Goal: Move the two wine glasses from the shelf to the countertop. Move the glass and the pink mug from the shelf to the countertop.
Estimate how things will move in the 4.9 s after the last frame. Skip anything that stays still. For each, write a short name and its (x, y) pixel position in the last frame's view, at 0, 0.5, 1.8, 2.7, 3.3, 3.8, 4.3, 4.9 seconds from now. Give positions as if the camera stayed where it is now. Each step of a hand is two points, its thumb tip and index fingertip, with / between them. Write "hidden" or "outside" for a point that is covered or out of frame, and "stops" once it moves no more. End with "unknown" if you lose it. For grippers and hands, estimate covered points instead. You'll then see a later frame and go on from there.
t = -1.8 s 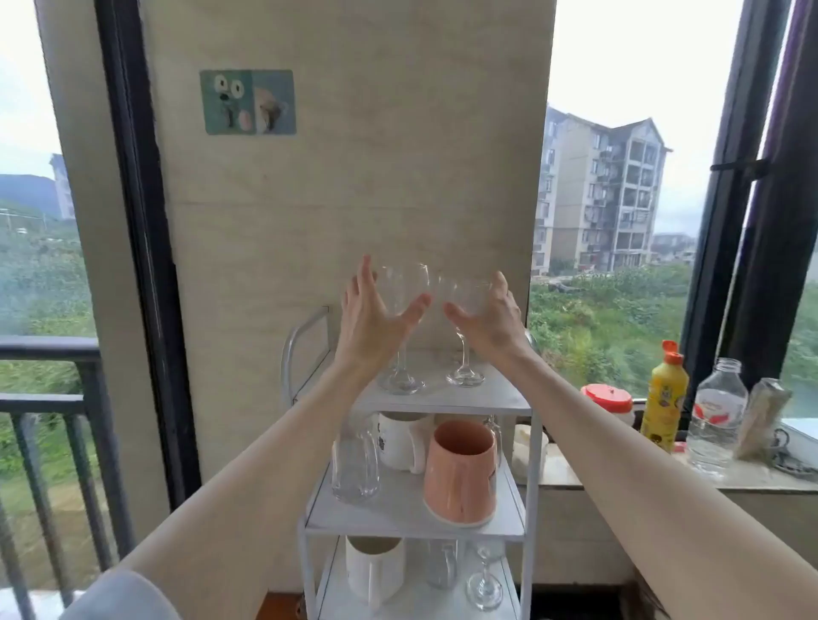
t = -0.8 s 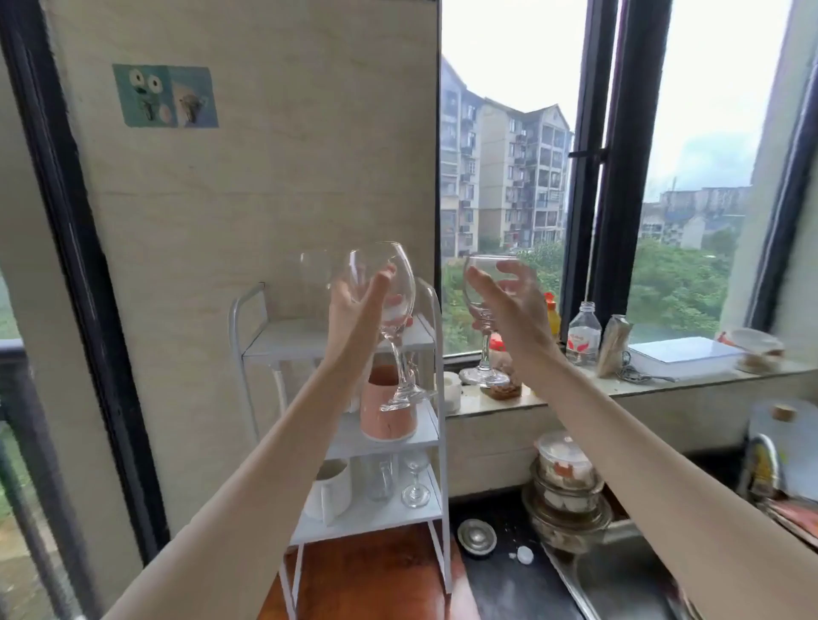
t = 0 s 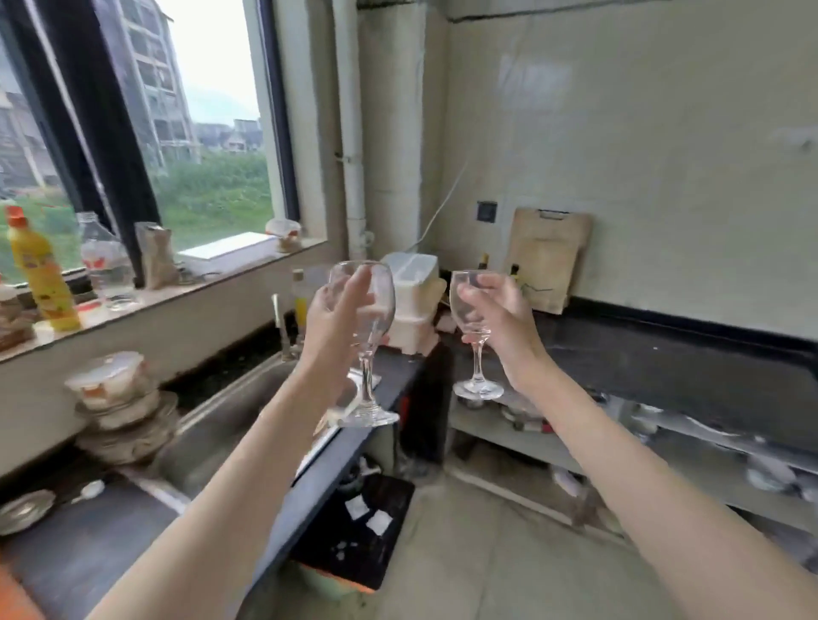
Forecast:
large wine glass: (363, 335) (606, 315) (659, 280) (645, 302) stops
small wine glass: (476, 330) (733, 325) (718, 280) (666, 308) (661, 312) stops
left hand: (374, 267)/(365, 279) (628, 265)/(602, 275) (676, 253)/(653, 262) (657, 297)/(643, 288) (656, 298)/(641, 290) (658, 292)/(637, 283) (649, 217)/(646, 200) (603, 246)/(594, 224)
right hand: (459, 286)/(471, 277) (728, 284)/(730, 283) (712, 259)/(718, 261) (661, 301)/(670, 296) (656, 305)/(665, 300) (667, 294)/(681, 287) (671, 219)/(679, 201) (624, 238)/(619, 211)

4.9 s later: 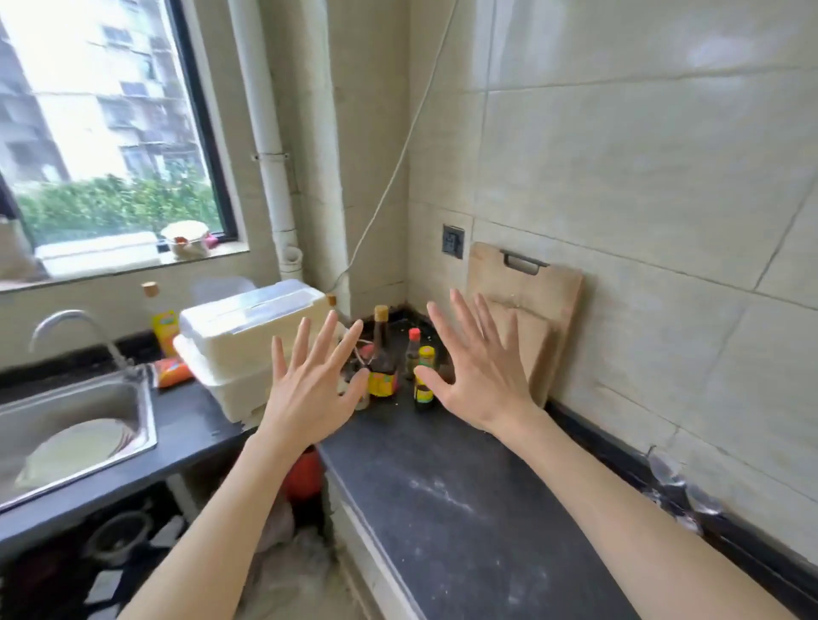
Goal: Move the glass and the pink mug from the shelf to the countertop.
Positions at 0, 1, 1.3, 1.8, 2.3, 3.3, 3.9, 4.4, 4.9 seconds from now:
right hand: (417, 364)/(431, 298) outside outside outside outside outside outside outside outside

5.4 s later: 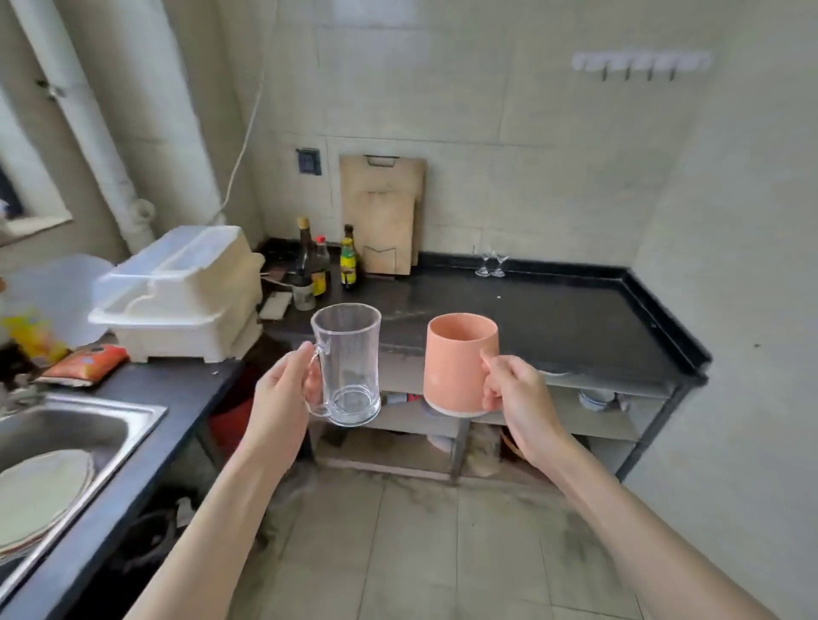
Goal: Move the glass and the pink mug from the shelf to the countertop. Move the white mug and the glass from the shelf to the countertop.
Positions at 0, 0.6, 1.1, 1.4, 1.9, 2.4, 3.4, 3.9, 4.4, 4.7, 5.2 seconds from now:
tall clear glass mug: (348, 364) (469, 259) (509, 265) (516, 269) (523, 263) (520, 265) (522, 267) (522, 267) (522, 267) hidden hidden
pink mug: (460, 364) (549, 272) (560, 270) (563, 268) (549, 266) (545, 272) (542, 278) (542, 278) (542, 278) hidden hidden
left hand: (309, 345)/(307, 376) (461, 238)/(454, 257) (504, 247)/(509, 257) (515, 255)/(520, 262) (524, 256)/(528, 260) (522, 258)/(525, 266) (525, 251)/(514, 249) (478, 229)/(472, 214) (450, 286)/(428, 270) (433, 365)/(399, 349) outside
right hand: (485, 353)/(484, 379) (566, 256)/(561, 272) (570, 253)/(566, 263) (571, 253)/(567, 259) (557, 255)/(555, 259) (549, 262)/(546, 268) (544, 257)/(545, 255) (504, 228)/(500, 213) (466, 270)/(447, 249) (443, 325)/(408, 297) outside

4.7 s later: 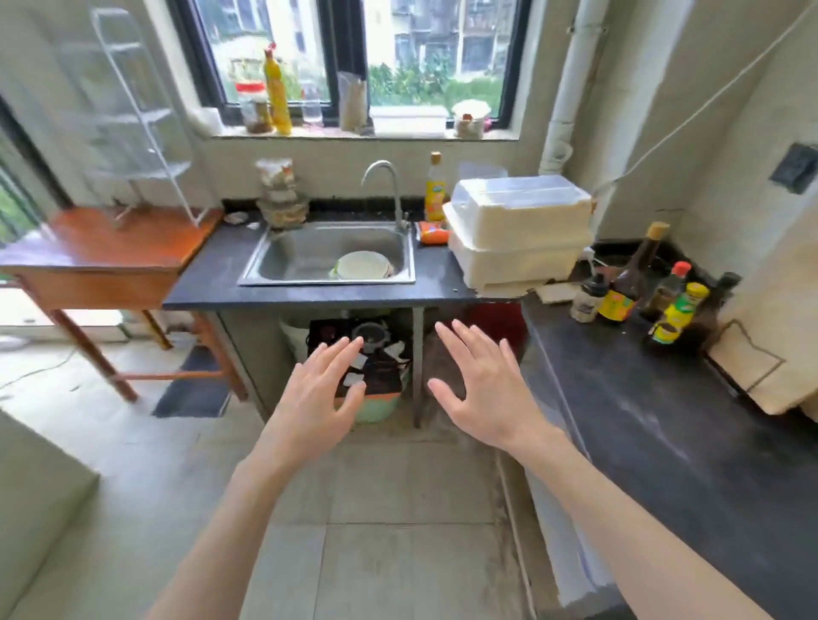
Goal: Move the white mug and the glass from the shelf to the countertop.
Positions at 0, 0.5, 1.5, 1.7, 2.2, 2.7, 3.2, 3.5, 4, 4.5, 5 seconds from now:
plain white mug: hidden (106, 154) (106, 154) (106, 154) (106, 154) (106, 154) (103, 154) (90, 150) (48, 160) (82, 178) (202, 258)
ribbed glass mug: hidden hidden (140, 156) (140, 156) (140, 156) (140, 156) (136, 155) (130, 154) (98, 166) (138, 190) (242, 296)
left hand: (361, 379)/(359, 333) (11, 365)/(10, 325) outside outside (59, 165)/(62, 157) (97, 158)/(97, 154) (103, 156)/(109, 163) (89, 159)/(95, 161) (40, 167)/(56, 174) (78, 184)/(93, 194) (206, 265)/(211, 285)
right hand: (430, 377)/(438, 317) (72, 348)/(75, 290) (23, 178)/(23, 147) (35, 169)/(42, 143) (86, 159)/(108, 147) (120, 151)/(134, 151) (128, 148)/(120, 154) (122, 151)/(113, 157) (93, 164)/(83, 169) (124, 188)/(117, 195) (221, 305)/(203, 306)

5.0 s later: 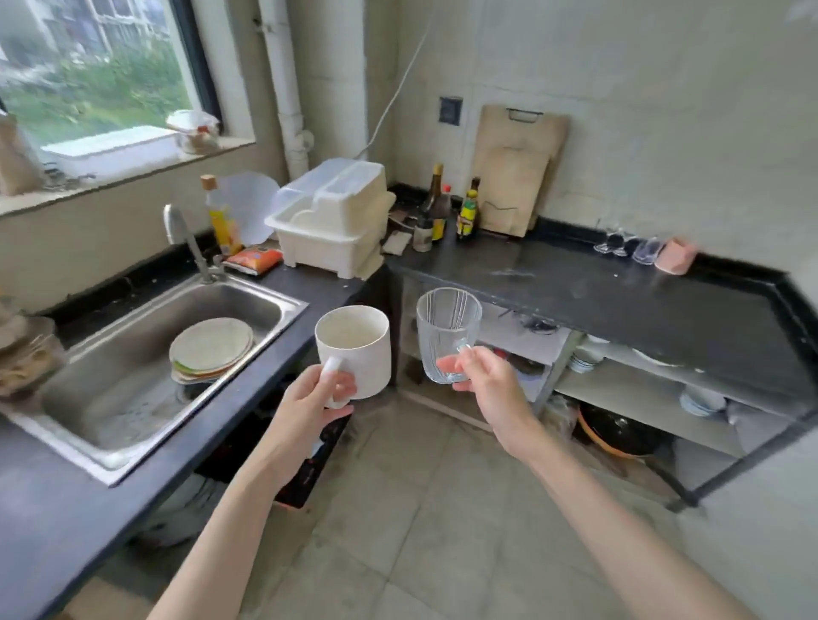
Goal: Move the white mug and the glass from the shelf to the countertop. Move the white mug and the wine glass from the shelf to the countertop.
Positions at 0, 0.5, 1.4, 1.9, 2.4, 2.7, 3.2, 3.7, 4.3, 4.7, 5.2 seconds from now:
plain white mug: (353, 352) (560, 274) (638, 223) (616, 233) (607, 234) (604, 236) (604, 241) (605, 243) (605, 243) hidden hidden
ribbed glass mug: (449, 334) (643, 288) (688, 234) (656, 244) (636, 243) (634, 243) (634, 240) (635, 242) (635, 242) hidden hidden
left hand: (338, 367)/(355, 383) (548, 280)/(554, 291) (633, 227)/(633, 232) (618, 237)/(614, 245) (607, 238)/(605, 246) (606, 241)/(603, 248) (604, 246)/(600, 253) (594, 245)/(585, 240) (567, 234)/(552, 216) (510, 293)/(488, 270) (365, 457)/(315, 431)
right hand: (462, 347)/(444, 367) (654, 299)/(632, 307) (697, 241)/(692, 247) (660, 249)/(652, 254) (633, 251)/(629, 256) (631, 252)/(626, 257) (633, 249)/(626, 252) (632, 248)/(637, 247) (596, 219)/(584, 203) (534, 258)/(508, 234) (404, 387)/(357, 350)

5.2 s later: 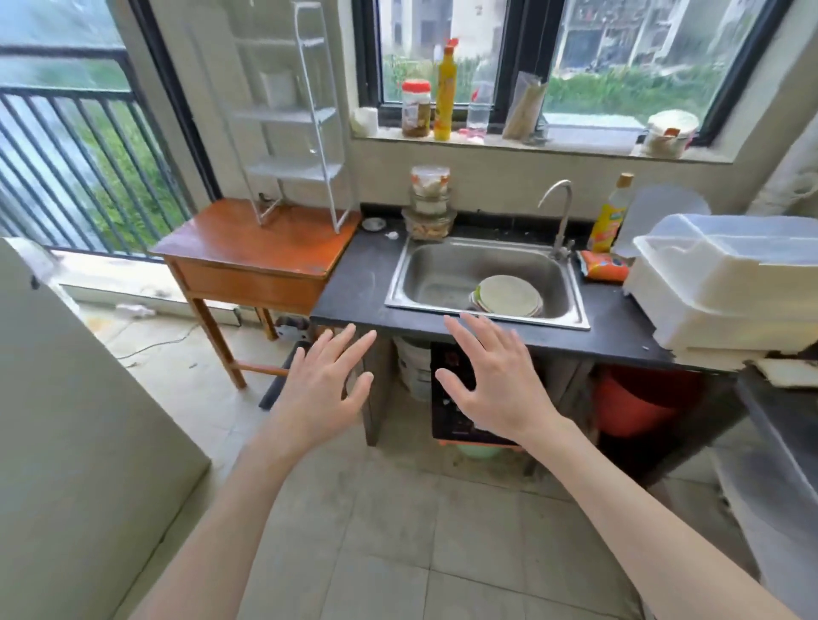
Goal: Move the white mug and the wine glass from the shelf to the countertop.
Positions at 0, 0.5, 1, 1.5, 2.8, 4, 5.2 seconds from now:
white mug with dark print: (279, 88) (279, 88) (279, 88) (279, 88) (277, 85) (318, 158) outside
small wine glass: hidden (315, 154) (315, 154) (315, 154) (308, 153) (341, 208) outside
left hand: (370, 366)/(372, 324) (266, 252)/(265, 224) (240, 208)/(241, 191) (238, 152)/(244, 143) (280, 92)/(282, 92) (296, 147)/(295, 156) outside
right hand: (438, 369)/(446, 315) (319, 245)/(323, 209) (279, 194)/(284, 170) (278, 167)/(297, 160) (297, 148)/(312, 146) (326, 201)/(356, 201) outside

